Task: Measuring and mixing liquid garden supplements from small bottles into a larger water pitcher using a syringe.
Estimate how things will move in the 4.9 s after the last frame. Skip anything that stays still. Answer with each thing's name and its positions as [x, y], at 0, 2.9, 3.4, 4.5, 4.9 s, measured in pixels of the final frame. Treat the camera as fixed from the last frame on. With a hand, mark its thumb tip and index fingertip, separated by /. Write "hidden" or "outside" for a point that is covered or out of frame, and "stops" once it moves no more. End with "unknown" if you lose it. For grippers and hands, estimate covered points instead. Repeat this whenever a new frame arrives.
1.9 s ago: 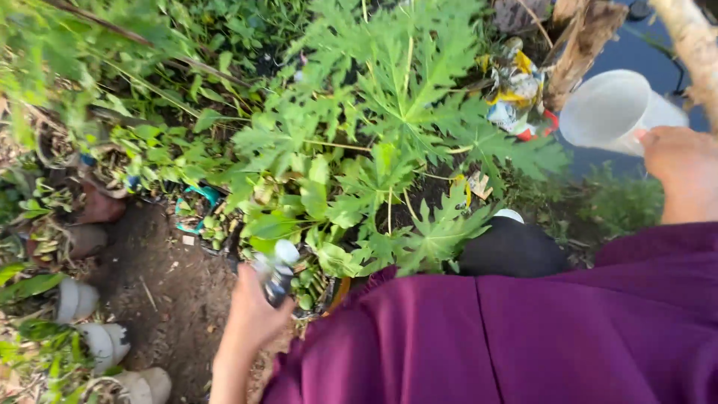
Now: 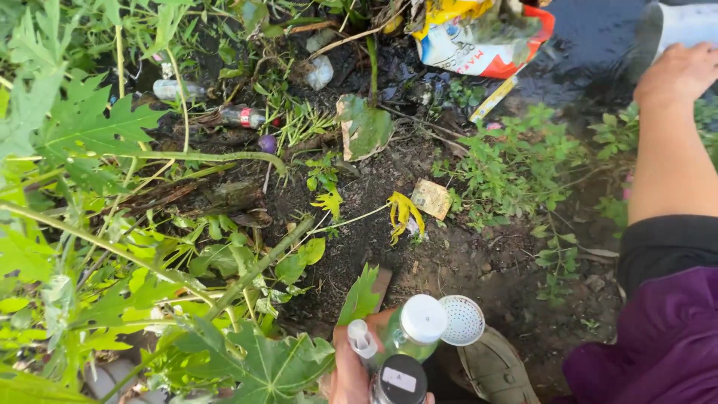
translucent plastic pitcher: [679, 34] hidden outside [339, 385] [326, 375]
small bottle of dark liquid: [398, 387] outside outside outside outside
green bottle with white cap: [413, 331] outside outside outside outside
plastic syringe: [361, 338] outside outside outside outside
black bottle cap: [402, 379] outside outside outside outside
left hand: [425, 381]/[378, 329] outside outside outside outside

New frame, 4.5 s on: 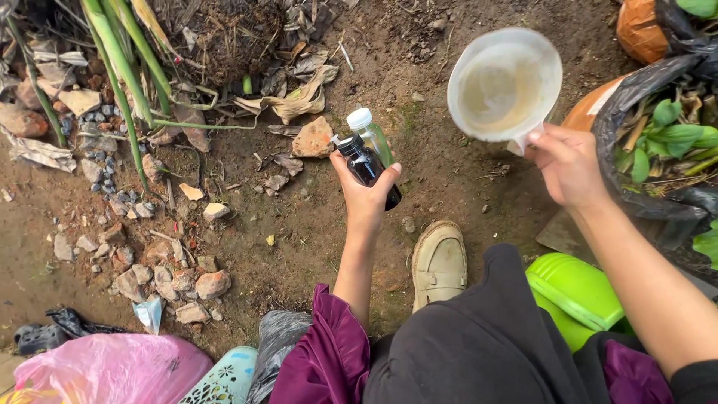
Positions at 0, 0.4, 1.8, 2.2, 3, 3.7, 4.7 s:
translucent plastic pitcher: [505, 86] [516, 58] [506, 75] [510, 84] stops
small bottle of dark liquid: [369, 172] [378, 170] [408, 188] [433, 192] [472, 198] [485, 187] [551, 163]
green bottle with white cap: [371, 137] [380, 130] [401, 189] [450, 215] [478, 185] [444, 189] [444, 189]
plastic syringe: [337, 140] [347, 135] [382, 151] [422, 151] [480, 161] [535, 171] hidden
black bottle cap: [350, 145] [362, 141] [395, 156] [429, 159] [487, 198] hidden [593, 162]
left hand: [397, 165]/[359, 148] [408, 163]/[370, 145] [437, 191]/[405, 158] [457, 208]/[457, 157] [473, 206]/[461, 160] [481, 209]/[478, 169] [554, 188]/[550, 130]
right hand: [534, 138]/[521, 131] [539, 118]/[522, 114] [529, 121]/[521, 115] [557, 119]/[564, 110] [485, 188]/[495, 185] [536, 162]/[535, 150] [558, 153]/[605, 163]

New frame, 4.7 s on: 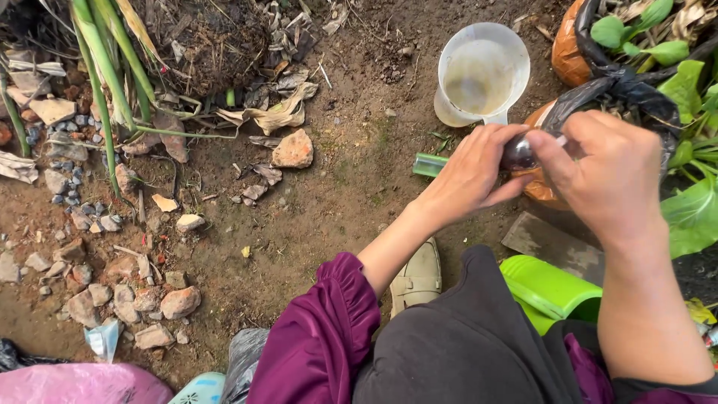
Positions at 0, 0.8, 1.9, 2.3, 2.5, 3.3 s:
small bottle of dark liquid: [522, 153] [505, 171] [485, 143] [515, 145] [519, 153] [554, 149]
plastic syringe: hidden hidden hidden [657, 149] [658, 155] [648, 161]
black bottle cap: [558, 146] [538, 171] [529, 188] [525, 196] stops
left hand: [524, 176]/[521, 122] [515, 195]/[511, 164] [467, 179]/[470, 128] [481, 168]/[505, 129] [488, 171]/[509, 132] [528, 176]/[524, 132]
right hand: [529, 139]/[566, 149] [519, 191]/[560, 169] [557, 150]/[551, 138] outside/[711, 143] outside/[716, 155] [696, 187]/[690, 176]

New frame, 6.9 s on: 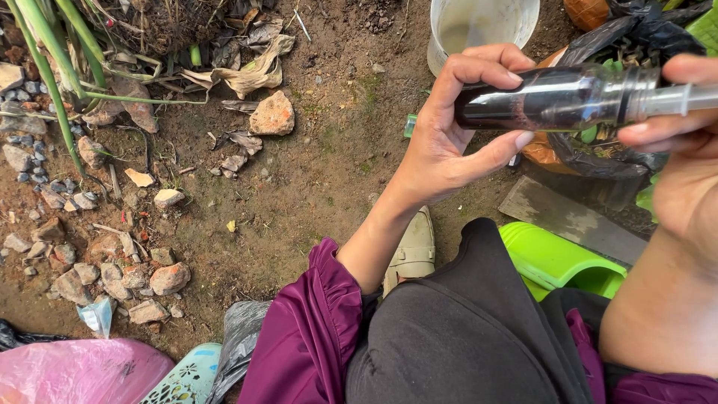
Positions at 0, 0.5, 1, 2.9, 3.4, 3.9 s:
small bottle of dark liquid: [552, 99] [549, 96] [549, 96] [531, 105] [529, 103] [526, 93]
plastic syringe: [662, 101] [659, 101] [656, 100] [644, 102] [650, 99] hidden
left hand: [524, 140]/[505, 95] [522, 140]/[498, 94] [519, 140]/[497, 91] [502, 137]/[489, 91] [501, 136]/[490, 91] [504, 129]/[487, 85]

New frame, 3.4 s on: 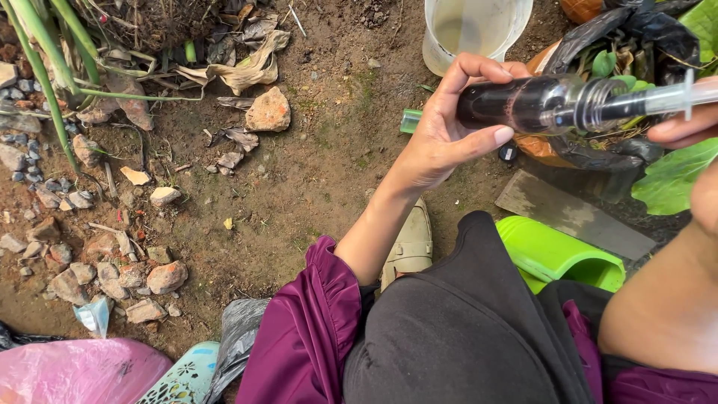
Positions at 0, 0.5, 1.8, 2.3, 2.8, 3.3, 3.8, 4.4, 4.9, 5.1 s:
small bottle of dark liquid: [536, 104] [534, 94] [544, 80] [539, 79] [495, 71] [419, 65] [418, 65] [422, 65] stops
plastic syringe: [656, 101] hidden [662, 81] [645, 55] [631, 35] [549, 18] [535, 18] [528, 18] [534, 22] [530, 27]
left hand: [507, 138]/[497, 92] [510, 131]/[494, 85] [513, 123]/[490, 79] [505, 122]/[484, 79] [474, 106]/[460, 66] [405, 97]/[390, 56] [402, 100]/[387, 62] [405, 100]/[392, 62] stops

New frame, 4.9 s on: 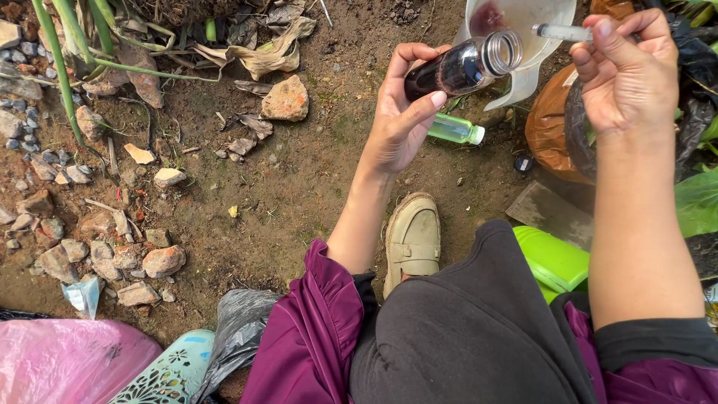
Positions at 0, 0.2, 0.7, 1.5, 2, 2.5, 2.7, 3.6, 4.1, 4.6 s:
small bottle of dark liquid: [460, 68] [461, 68] [465, 77] [458, 91] [472, 115] [481, 124] [481, 124] [500, 133] [514, 124] [523, 118]
plastic syringe: [567, 34] [563, 39] [573, 40] [600, 80] hidden hidden hidden hidden [625, 129] [639, 116]
black bottle cap: [524, 163] [524, 163] [524, 163] [524, 163] hidden hidden hidden [562, 132] [574, 123] [586, 113]
left hand: [439, 101]/[428, 61] [441, 101]/[429, 63] [442, 105]/[434, 64] [441, 109]/[434, 75] [455, 137]/[448, 95] [466, 145]/[459, 102] [465, 146]/[459, 103] [488, 140]/[488, 120] [506, 132]/[495, 113] [522, 144]/[497, 107]
right hand: [607, 29]/[624, 38] [602, 23]/[621, 34] [601, 23]/[609, 29] [651, 59]/[662, 58] [522, 160]/[519, 151] [519, 166]/[519, 165] [519, 167]/[519, 164] [560, 151]/[563, 113] [571, 123]/[581, 119] [580, 113]/[576, 106]

